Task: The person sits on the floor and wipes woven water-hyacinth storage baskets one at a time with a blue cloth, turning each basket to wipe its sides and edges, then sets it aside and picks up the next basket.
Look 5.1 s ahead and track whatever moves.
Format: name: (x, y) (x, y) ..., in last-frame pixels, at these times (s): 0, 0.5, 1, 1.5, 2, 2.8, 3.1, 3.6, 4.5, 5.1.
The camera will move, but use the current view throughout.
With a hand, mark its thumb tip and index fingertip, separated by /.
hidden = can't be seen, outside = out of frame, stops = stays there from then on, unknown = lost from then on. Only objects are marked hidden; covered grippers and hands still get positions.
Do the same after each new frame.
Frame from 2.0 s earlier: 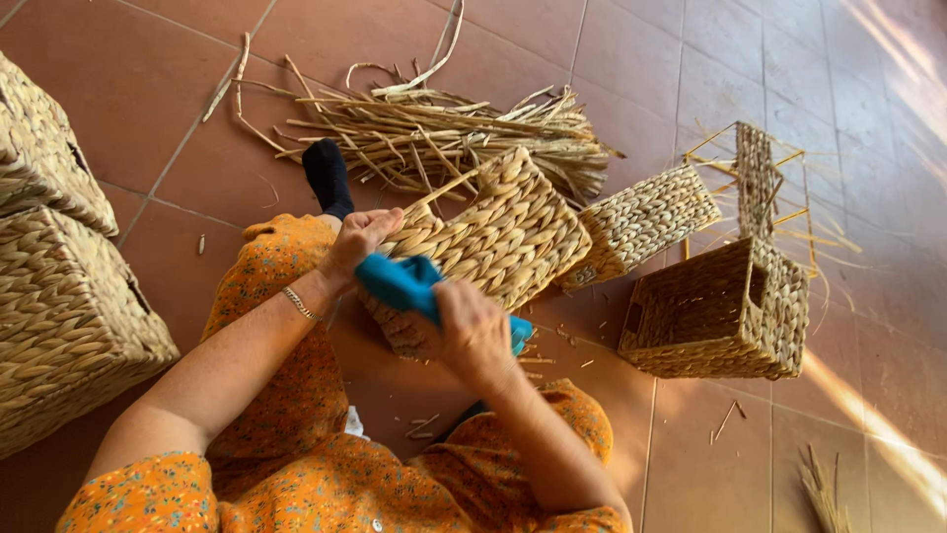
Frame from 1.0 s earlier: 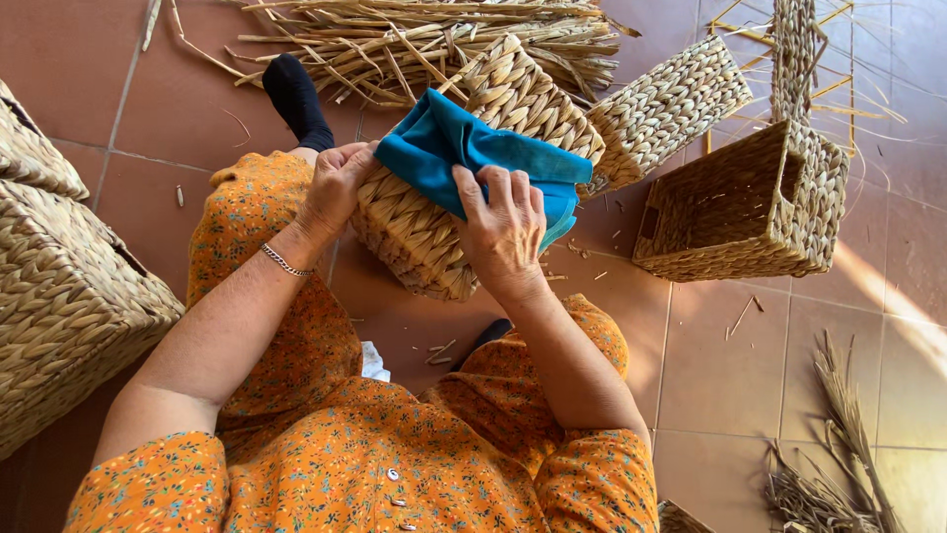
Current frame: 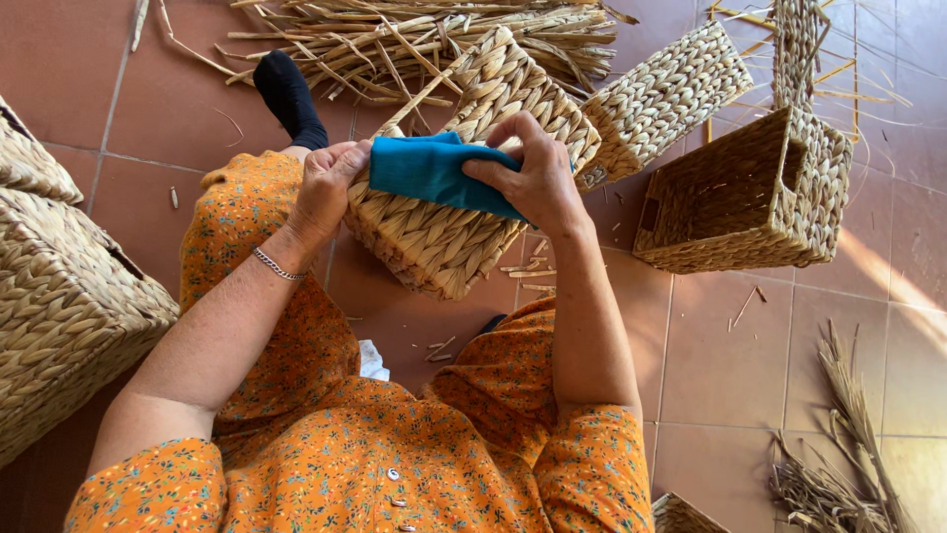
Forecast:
blue cloth: (444, 175) (456, 155) (419, 192) (453, 150) (575, 88) (547, 86) (392, 234) (499, 129) (478, 142) (398, 297)
left hand: (363, 142)/(383, 157) (362, 140)/(382, 154) (360, 142)/(381, 158) (353, 138)/(364, 170) (361, 142)/(377, 173) (362, 145)/(380, 174) (354, 140)/(355, 175) (345, 139)/(366, 163) (352, 147)/(370, 176) (349, 144)/(364, 171)
right hand: (469, 171)/(493, 146) (450, 193)/(480, 141) (421, 249)/(428, 193) (472, 192)/(479, 168) (559, 108)/(590, 86) (527, 134)/(545, 111) (413, 274)/(406, 238) (493, 177)/(509, 145) (502, 169)/(486, 146) (400, 320)/(375, 296)

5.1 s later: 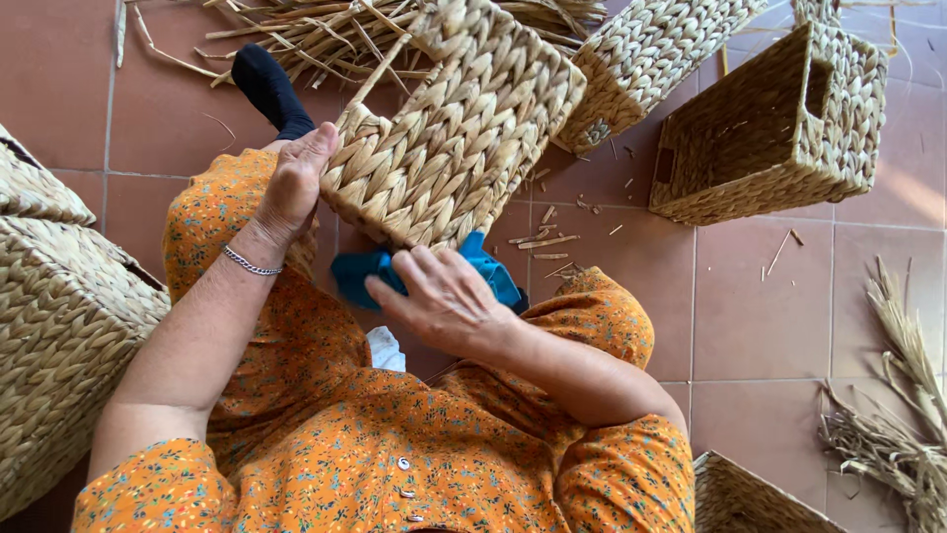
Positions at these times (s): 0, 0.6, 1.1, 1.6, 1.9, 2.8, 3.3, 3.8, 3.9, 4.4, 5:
blue cloth: (388, 278) (553, 54) (456, 144) (550, 101) (506, 156) (540, 147) (417, 198) (368, 246) (353, 265) (486, 107) (543, 80)
rectangular woven water-hyacinth basket: (448, 130) (450, 141) (450, 145) (422, 177) (371, 233) (467, 176) (451, 183) (449, 177) (450, 175) (440, 186) (443, 185)
left hand: (325, 126)/(345, 152) (328, 140)/(357, 156) (335, 144)/(367, 166) (297, 195)/(316, 209) (299, 105)/(335, 128) (358, 187)/(379, 166) (330, 215)/(333, 237) (329, 204)/(334, 227) stops
right hand: (394, 302)/(361, 280) (530, 85)/(543, 55) (470, 180)/(468, 156) (564, 110)/(557, 101) (513, 163)/(518, 150) (538, 167)/(550, 145) (448, 209)/(429, 192) (406, 254)/(381, 241) (396, 268)/(369, 252) (489, 140)/(488, 118) (528, 110)/(541, 84)

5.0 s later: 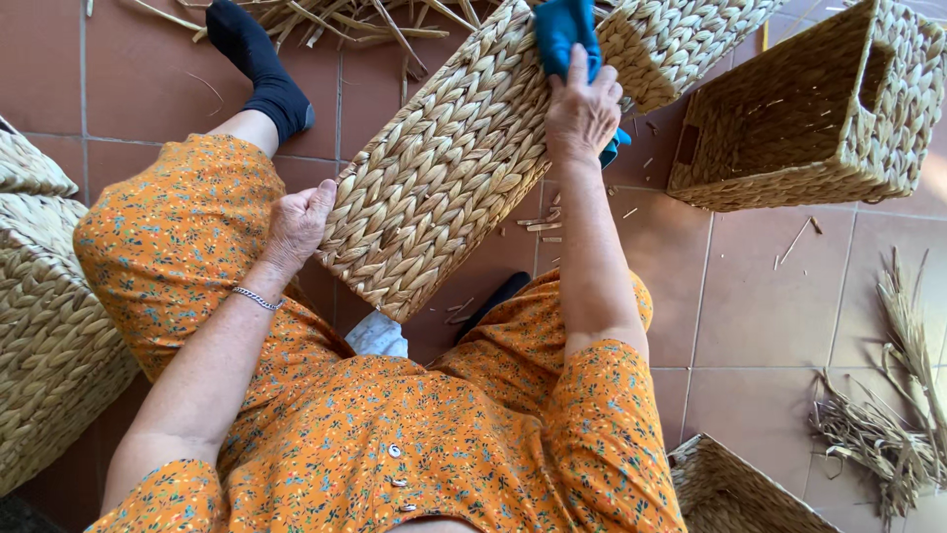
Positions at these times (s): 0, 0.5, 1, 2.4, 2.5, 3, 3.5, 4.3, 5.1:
blue cloth: (568, 44) (351, 268) (460, 137) (567, 51) (530, 61) (440, 154) (372, 235) (359, 264) (341, 208)
left hand: (331, 184)/(335, 200) (302, 168)/(325, 207) (327, 175)/(333, 197) (311, 175)/(317, 216) (302, 174)/(322, 210) (328, 181)/(337, 205) (306, 169)/(324, 197) (302, 172)/(321, 200) (276, 166)/(325, 200)
right hand: (548, 79)/(565, 49) (404, 267)/(363, 256) (481, 181)/(466, 150) (545, 76)/(566, 41) (520, 98)/(528, 63) (470, 182)/(449, 163) (407, 249)/(388, 229) (398, 275)/(376, 248) (383, 233)/(347, 204)

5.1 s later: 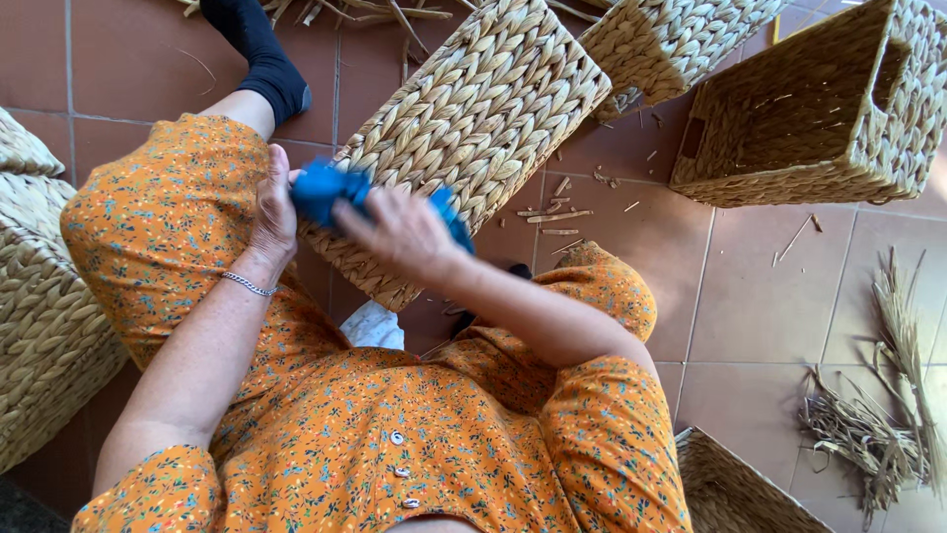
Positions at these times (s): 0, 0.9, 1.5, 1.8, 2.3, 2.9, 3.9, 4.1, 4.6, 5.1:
blue cloth: (340, 197) (358, 265) (581, 74) (605, 100) (536, 122) (444, 122) (464, 160) (367, 127) (484, 128) (515, 106)
rectangular woven water-hyacinth basket: (456, 141) (450, 137) (447, 150) (464, 146) (433, 104) (402, 196) (379, 118) (373, 114) (377, 130) (368, 132)
left hand: (272, 150)/(322, 186) (296, 156)/(311, 175) (354, 251)/(315, 184) (369, 263)/(336, 183) (324, 116)/(328, 118) (197, 0)/(249, 32) (210, 22)/(210, 12) (215, 28)/(189, 8) (325, 174)/(280, 97) (305, 182)/(268, 107)
right hand: (383, 223)/(347, 192) (394, 282)/(368, 256) (574, 99)/(598, 72) (602, 106)/(620, 92) (523, 151)/(531, 128) (445, 178)/(475, 131) (444, 186)/(465, 152) (397, 186)/(409, 143) (463, 151)/(482, 129) (498, 116)/(516, 100)

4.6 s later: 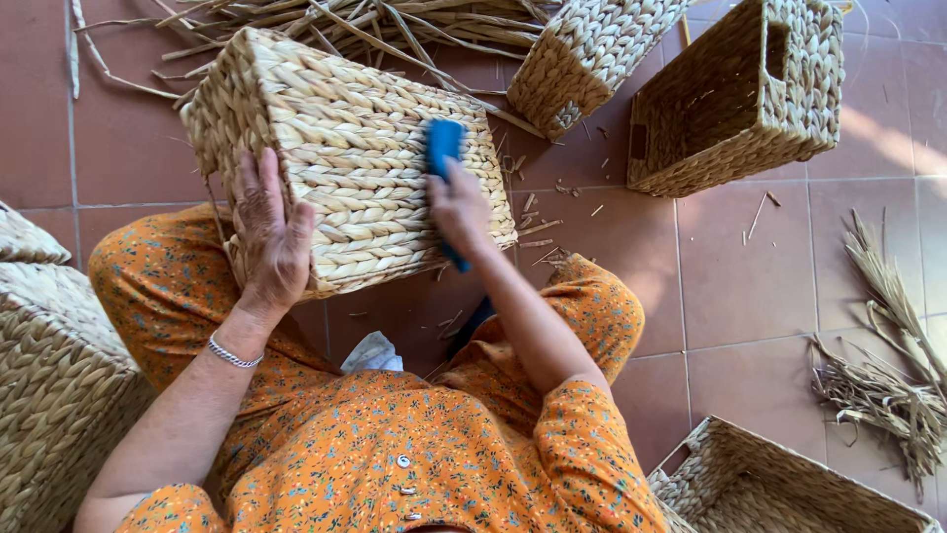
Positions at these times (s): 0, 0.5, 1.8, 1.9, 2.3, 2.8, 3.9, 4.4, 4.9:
blue cloth: (445, 160) (472, 141) (336, 168) (284, 202) (513, 203) (338, 147) (488, 169) (276, 193) (511, 211)
rectangular woven water-hyacinth basket: (348, 166) (342, 171) (350, 167) (348, 166) (347, 164) (350, 169) (344, 185) (355, 179) (342, 180)
left hand: (307, 207)/(264, 152) (291, 220)/(254, 162) (260, 210)/(245, 160) (253, 207)/(242, 160) (291, 206)/(252, 152) (282, 212)/(252, 159) (265, 249)/(232, 179) (250, 228)/(234, 178) (264, 221)/(237, 163)
right hand: (430, 182)/(444, 161) (458, 152)/(472, 136) (356, 216)/(363, 182) (315, 258)/(322, 204) (500, 195)/(516, 201) (361, 190)/(368, 152) (478, 166)/(495, 171) (298, 240)/(317, 190) (496, 199)/(509, 209)

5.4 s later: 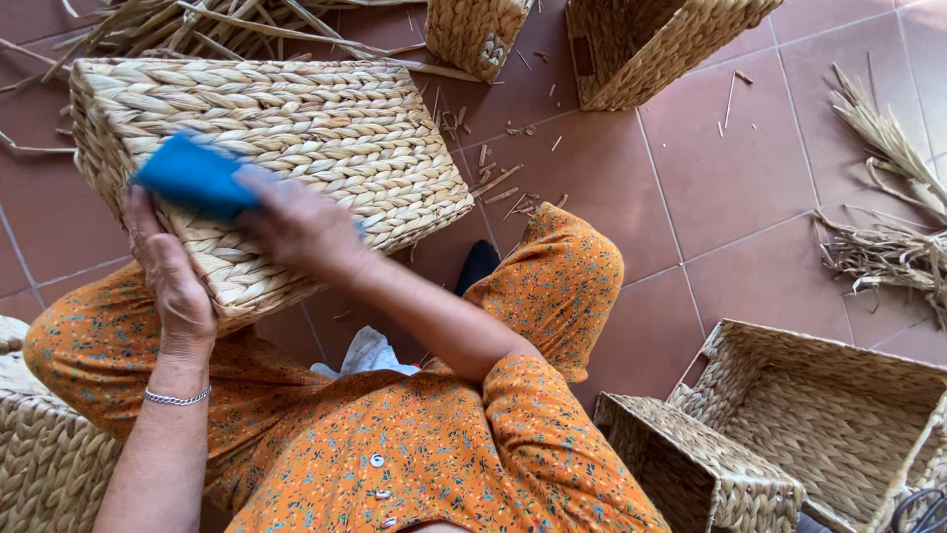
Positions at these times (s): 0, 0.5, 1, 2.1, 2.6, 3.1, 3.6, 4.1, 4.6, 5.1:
blue cloth: (204, 179) (372, 138) (411, 129) (396, 119) (367, 123) (236, 168) (465, 146) (180, 108) (400, 111) (390, 119)
left hand: (162, 242)/(136, 196) (194, 233)/(145, 185) (202, 240)/(145, 188) (195, 234)/(143, 182) (214, 239)/(146, 186) (186, 231)/(153, 183) (208, 229)/(149, 176) (229, 252)/(151, 186) (198, 240)/(147, 185) (212, 245)/(145, 187)
right hand: (258, 221)/(257, 175) (358, 164)/(370, 144) (407, 143)/(420, 130) (377, 136)/(394, 131) (376, 153)/(387, 132) (275, 222)/(269, 185) (451, 144)/(468, 146) (235, 157)/(226, 105) (377, 128)/(399, 125) (392, 138)/(403, 118)

